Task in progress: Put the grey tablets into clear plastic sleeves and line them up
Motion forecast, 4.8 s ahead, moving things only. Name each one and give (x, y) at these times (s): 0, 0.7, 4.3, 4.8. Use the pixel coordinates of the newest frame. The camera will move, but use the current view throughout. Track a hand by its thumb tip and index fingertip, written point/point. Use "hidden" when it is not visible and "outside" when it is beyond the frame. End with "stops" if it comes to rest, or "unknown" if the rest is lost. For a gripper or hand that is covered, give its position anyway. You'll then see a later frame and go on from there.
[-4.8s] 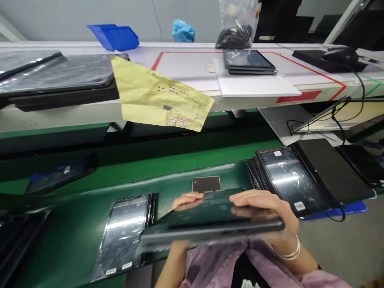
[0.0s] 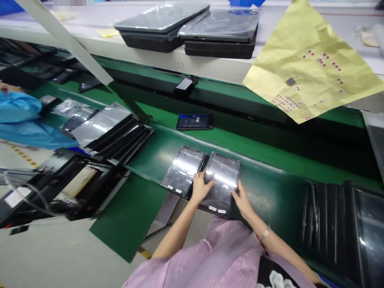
sleeved tablet with two white labels: (220, 184) (180, 168) stops
left hand: (213, 179)/(207, 172) (176, 161)/(170, 161) unknown

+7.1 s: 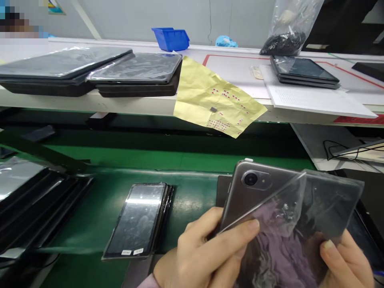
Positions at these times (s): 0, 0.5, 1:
left hand: (230, 242)/(259, 228) (238, 240)/(265, 235) (232, 237)/(252, 220)
right hand: (319, 238)/(318, 210) (324, 245)/(324, 215) (308, 225)/(307, 197)

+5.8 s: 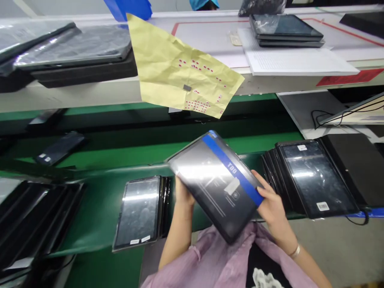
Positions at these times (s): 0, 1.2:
grey tablet with blue T80 screen film: (217, 186) (243, 185)
left hand: (179, 164)/(198, 164) (228, 179)/(226, 178)
right hand: (253, 189)/(250, 174) (266, 187)/(265, 174)

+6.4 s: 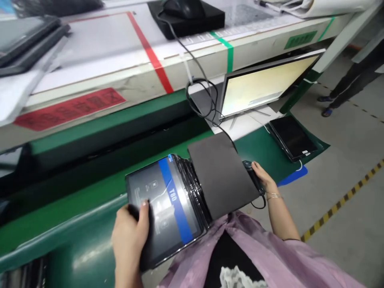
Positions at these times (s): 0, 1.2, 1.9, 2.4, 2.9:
grey tablet with blue T80 screen film: (165, 210) (161, 202) stops
black handheld barcode scanner: (254, 176) (279, 265) (275, 247) (284, 239) (257, 177)
black foam pad: (222, 174) (225, 150) (224, 152) (221, 158) (215, 162)
left hand: (145, 201)/(132, 205) (216, 196)/(223, 178) (218, 195)/(223, 180) (219, 205)/(228, 196) (225, 216)/(234, 198)
right hand: (250, 164)/(249, 164) (270, 265)/(275, 215) (259, 243)/(267, 197) (274, 236)/(280, 195) (254, 174)/(257, 171)

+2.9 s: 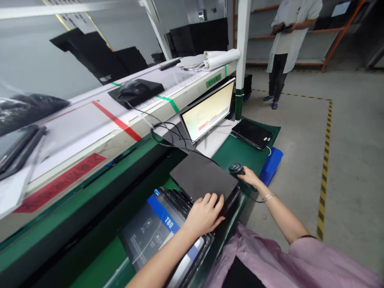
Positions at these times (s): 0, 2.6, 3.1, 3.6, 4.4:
black foam pad: (203, 180) hidden hidden hidden (192, 201)
left hand: (221, 216)/(222, 197) outside outside outside unknown

